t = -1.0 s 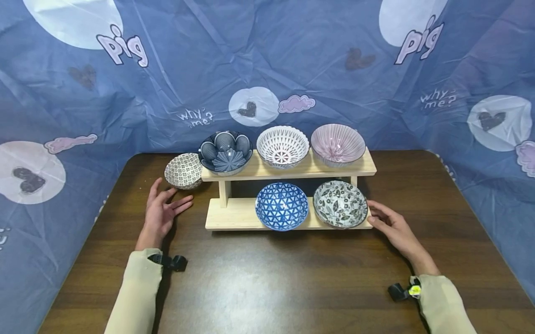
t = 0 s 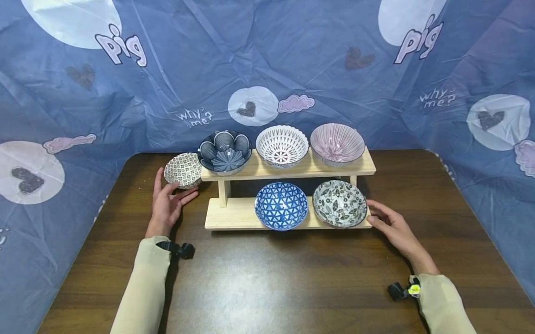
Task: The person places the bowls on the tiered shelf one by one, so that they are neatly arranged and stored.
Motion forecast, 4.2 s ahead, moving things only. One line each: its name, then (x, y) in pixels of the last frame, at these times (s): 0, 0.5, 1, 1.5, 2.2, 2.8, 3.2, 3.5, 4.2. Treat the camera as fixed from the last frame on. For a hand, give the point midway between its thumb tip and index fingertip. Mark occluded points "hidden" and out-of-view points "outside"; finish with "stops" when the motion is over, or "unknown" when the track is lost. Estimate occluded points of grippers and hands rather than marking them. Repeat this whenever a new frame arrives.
white bowl with gray checkered pattern: (184, 172) (184, 171) (181, 177) (176, 182) (173, 190) (174, 197) (176, 203) (180, 209) (200, 215)
left hand: (173, 175) (173, 175) (169, 180) (164, 185) (160, 191) (160, 198) (160, 205) (164, 210) (182, 214)

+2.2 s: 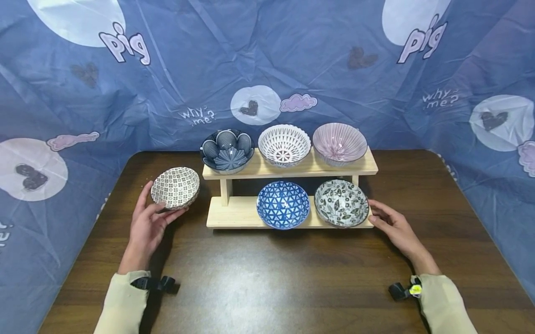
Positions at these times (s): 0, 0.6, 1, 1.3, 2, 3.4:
white bowl with gray checkered pattern: (176, 188) (177, 195) (178, 201) (182, 207) (202, 213) (224, 206)
left hand: (162, 189) (162, 197) (162, 203) (166, 208) (184, 212) (205, 205)

